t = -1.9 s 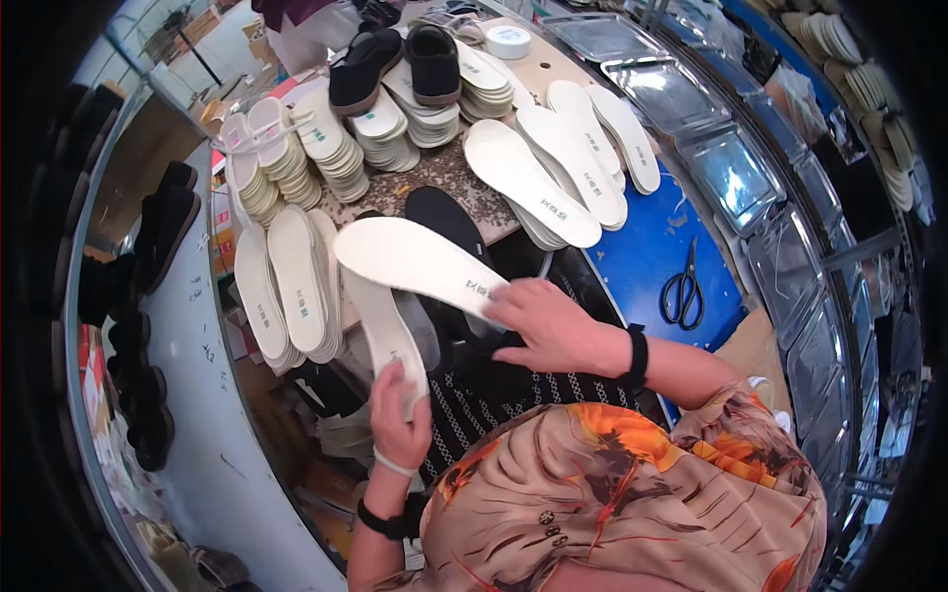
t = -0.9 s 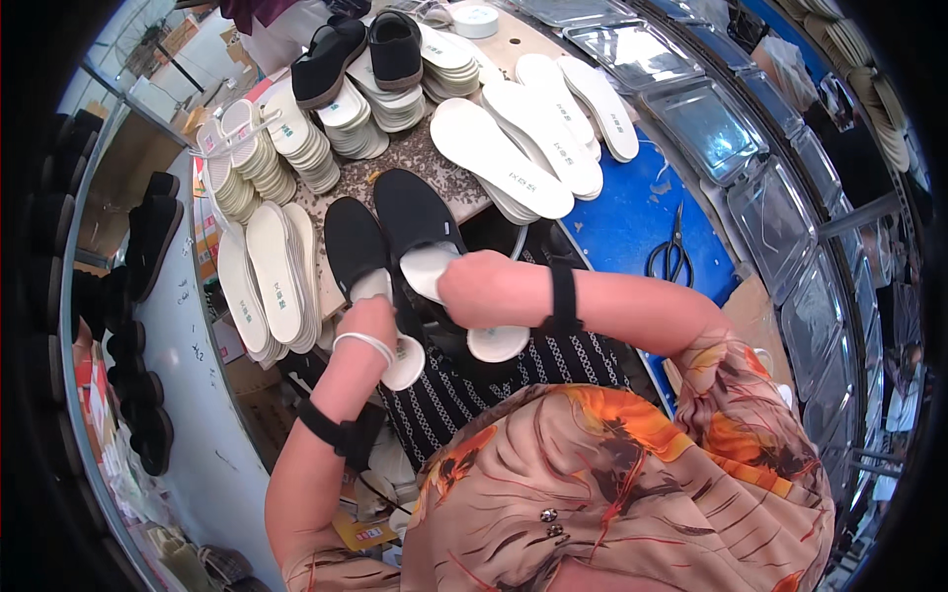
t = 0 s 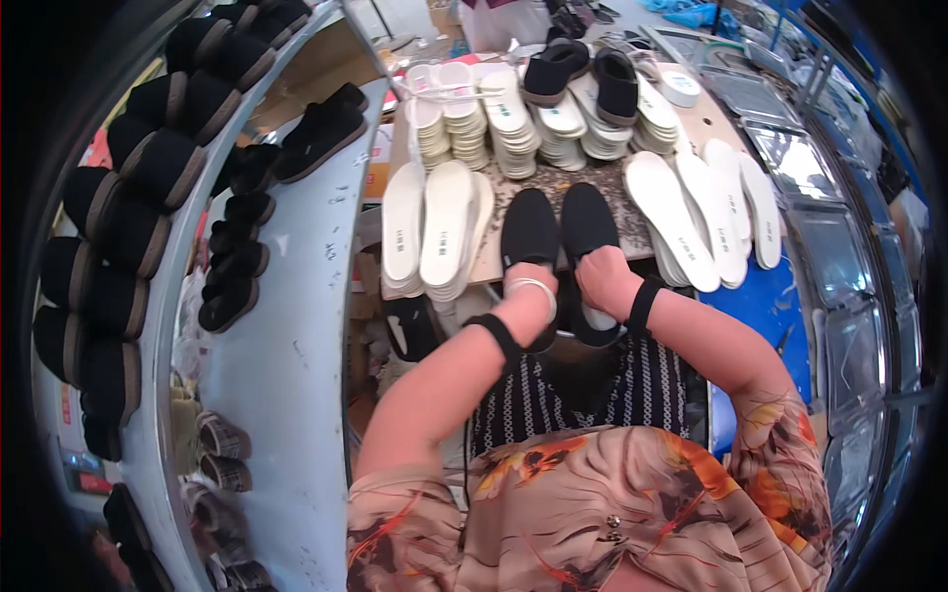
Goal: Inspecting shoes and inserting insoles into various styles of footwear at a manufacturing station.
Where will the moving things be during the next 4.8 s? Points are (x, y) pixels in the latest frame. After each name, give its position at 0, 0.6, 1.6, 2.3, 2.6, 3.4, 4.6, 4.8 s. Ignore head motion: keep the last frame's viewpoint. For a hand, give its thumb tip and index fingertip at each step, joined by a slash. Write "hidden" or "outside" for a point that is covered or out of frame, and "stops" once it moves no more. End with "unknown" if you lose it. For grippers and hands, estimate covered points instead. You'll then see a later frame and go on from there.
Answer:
pair of black slip-on shoes: (560, 244) (564, 300) hidden hidden hidden hidden hidden hidden
pair of plaid slip-on shoes: hidden hidden hidden (850, 501) (842, 495) (809, 257) (552, 251) (552, 251)
left hand: (542, 294)/(536, 290) (561, 324)/(523, 323) unknown
right hand: (589, 288)/(594, 285) (658, 284)/(656, 282) (618, 327)/(621, 324) (825, 475)/(826, 472) (822, 517)/(837, 517) (863, 333)/(858, 301) (475, 137)/(471, 141) (460, 122)/(460, 127)

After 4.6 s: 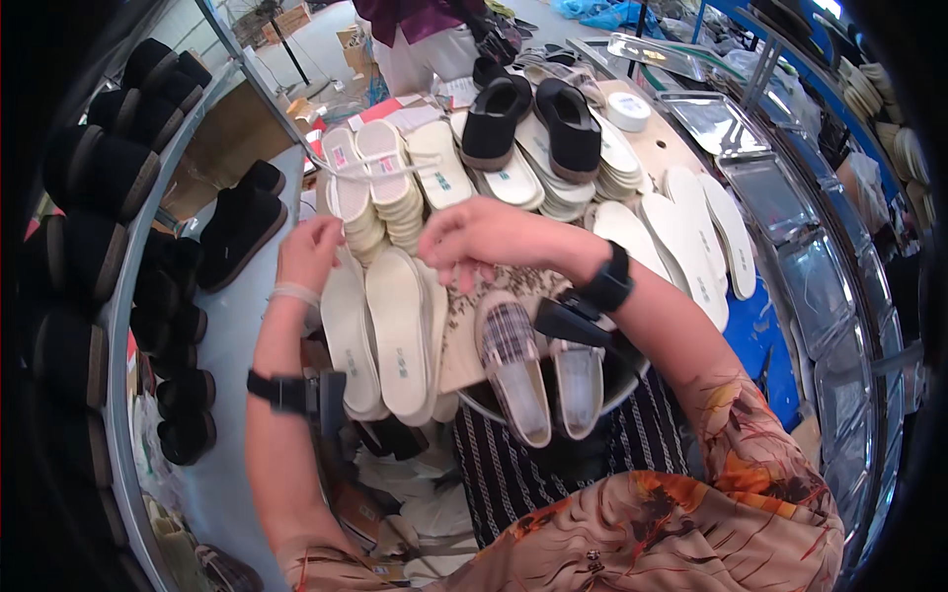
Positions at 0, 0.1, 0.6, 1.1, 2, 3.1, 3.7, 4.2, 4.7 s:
pair of plaid slip-on shoes: (542, 363) (542, 363) (542, 340) outside hidden hidden hidden hidden hidden
pair of black slip-on shoes: hidden hidden hidden hidden (853, 477) (833, 447) (858, 426) (646, 386) (539, 355)
left hand: (339, 225)/(340, 229) (339, 195)/(335, 198) (584, 418)/(568, 402) outside (520, 482)/(515, 455) (557, 378)/(539, 365) (566, 372)/(569, 356) (544, 408)/(540, 389) (494, 402)/(472, 361)
right hand: (435, 261)/(428, 260) (404, 226)/(405, 229) (554, 157)/(537, 159) (567, 178)/(547, 179) (646, 367)/(635, 367) (813, 476)/(818, 482) (886, 455)/(886, 438) (747, 322)/(714, 314) (570, 402)/(574, 376)

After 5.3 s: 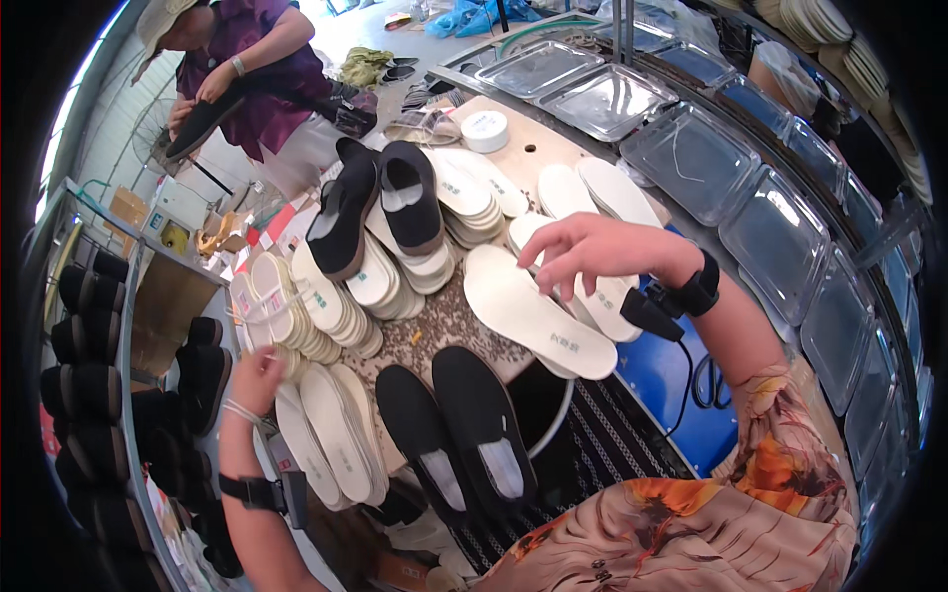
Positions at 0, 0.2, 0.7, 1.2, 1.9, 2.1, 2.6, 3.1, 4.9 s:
pair of black slip-on shoes: (378, 204) (378, 204) (384, 200) (530, 145) (481, 136) (491, 134) stops
white insole: hidden hidden hidden (393, 215) (393, 215) (393, 215) (383, 208) (343, 216) (463, 472)
white insole: (456, 181) (456, 181) (456, 181) (456, 181) (456, 181) (456, 181) (432, 175) (439, 172) (504, 489)
left hand: (285, 368)/(281, 352) (305, 278)/(293, 250) (349, 262)/(334, 234) (423, 351)/(422, 337) (378, 348)/(376, 332) (375, 284)/(369, 272) (413, 249)/(405, 240) (319, 240)/(324, 231) (457, 466)/(456, 465)
right hand: (539, 286)/(525, 274) (480, 241)/(466, 203) (374, 229)/(385, 214) (582, 95)/(571, 113) (511, 155)/(518, 146) (531, 164)/(529, 153) (478, 220)/(465, 208) (471, 206)/(470, 203) (507, 477)/(512, 472)

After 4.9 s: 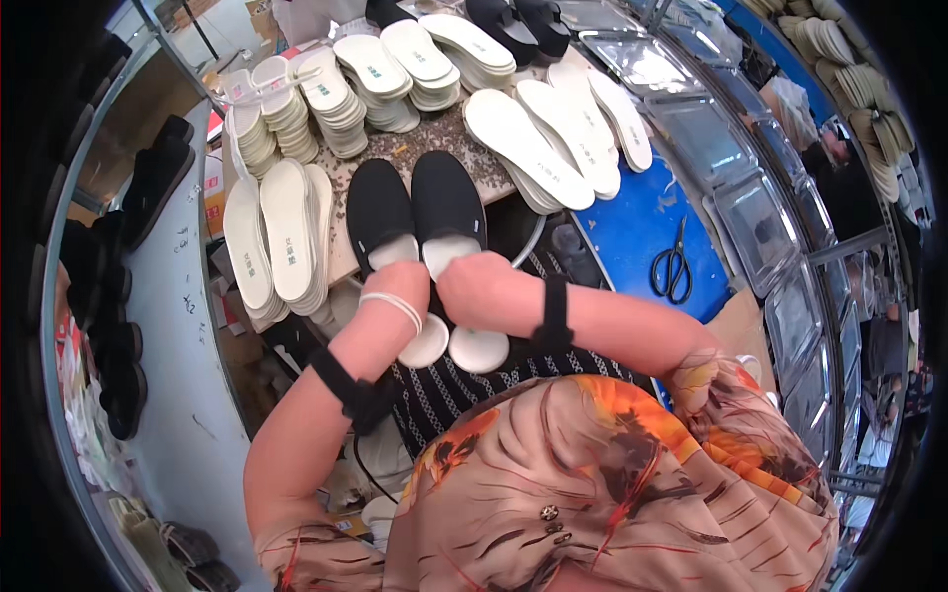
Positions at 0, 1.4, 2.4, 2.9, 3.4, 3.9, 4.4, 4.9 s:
pair of black slip-on shoes: (415, 222) outside hidden hidden hidden hidden hidden hidden
white insole: (407, 296) outside hidden hidden hidden hidden hidden hidden
left hand: (405, 282)/(403, 284) outside unknown
right hand: (461, 296)/(467, 294) (365, 347)/(356, 339) (383, 420)/(375, 407) (350, 438)/(347, 432) (768, 287)/(761, 283) (609, 295)/(601, 301) (662, 475)/(665, 478) (696, 462)/(690, 464)

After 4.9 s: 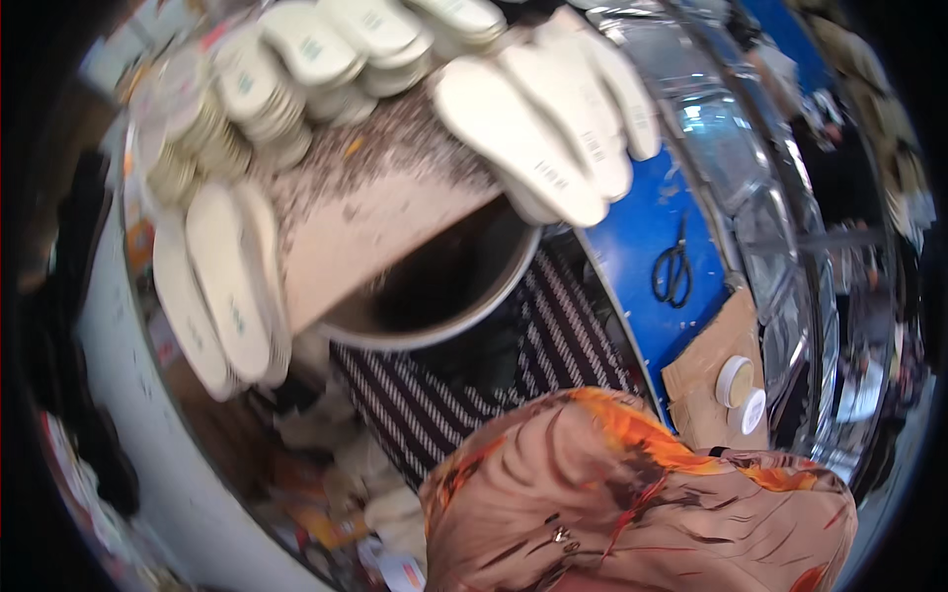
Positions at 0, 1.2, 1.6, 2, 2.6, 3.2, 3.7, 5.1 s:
pair of black slip-on shoes: hidden outside outside (493, 62) (514, 32) (360, 283) (380, 269) (380, 269)
white insole: hidden (188, 296) (188, 296) (188, 296) (188, 296) (188, 296) (184, 283) (335, 276)
white insole: hidden (229, 273) (229, 273) (229, 273) (229, 273) (229, 273) (223, 256) (402, 244)
left hand: (428, 543)/(424, 535) (418, 298)/(412, 273) (493, 160)/(467, 129) (442, 116)/(431, 116) (362, 139)/(383, 120) (314, 346)/(304, 325) (226, 355)/(213, 339) (381, 288)/(311, 257)
right hand: (688, 456)/(681, 455) (563, 147)/(583, 104) (579, 130)/(589, 109) (531, 15)/(511, 5) (592, 5)/outside (408, 282)/(415, 279) (272, 355)/(265, 338) (449, 315)/(447, 245)

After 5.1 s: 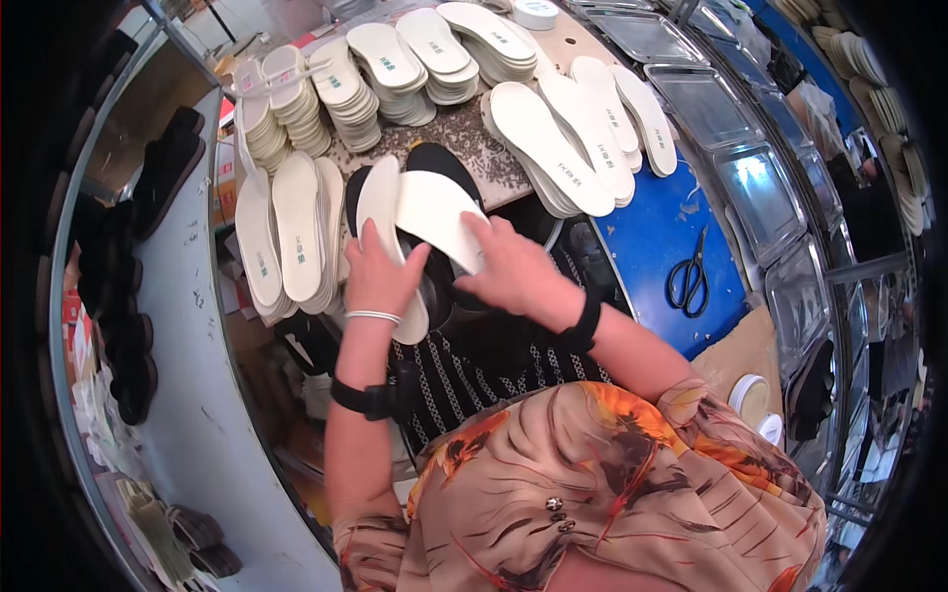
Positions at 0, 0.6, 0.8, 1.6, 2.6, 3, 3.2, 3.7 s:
pair of black slip-on shoes: (422, 185) (422, 185) (420, 212) (426, 221) (376, 254) (137, 241) hidden hidden
white insole: (385, 237) (402, 295) (423, 303) (409, 284) hidden hidden hidden hidden
white insole: (441, 215) (477, 256) (470, 283) (458, 284) hidden hidden hidden hidden
left hand: (420, 252)/(369, 221) (408, 288)/(401, 288) (411, 261)/(410, 262) (402, 268)/(386, 248) (372, 280)/(359, 289) (138, 261)/(131, 250) (367, 411)/(360, 382) (454, 538)/(465, 553)
right hand: (472, 277)/(477, 221) (492, 273)/(493, 275) (453, 250)/(459, 250) (447, 245)/(450, 248) (563, 230)/(564, 232) (516, 291)/(515, 286) (491, 325)/(485, 315) (450, 401)/(439, 391)

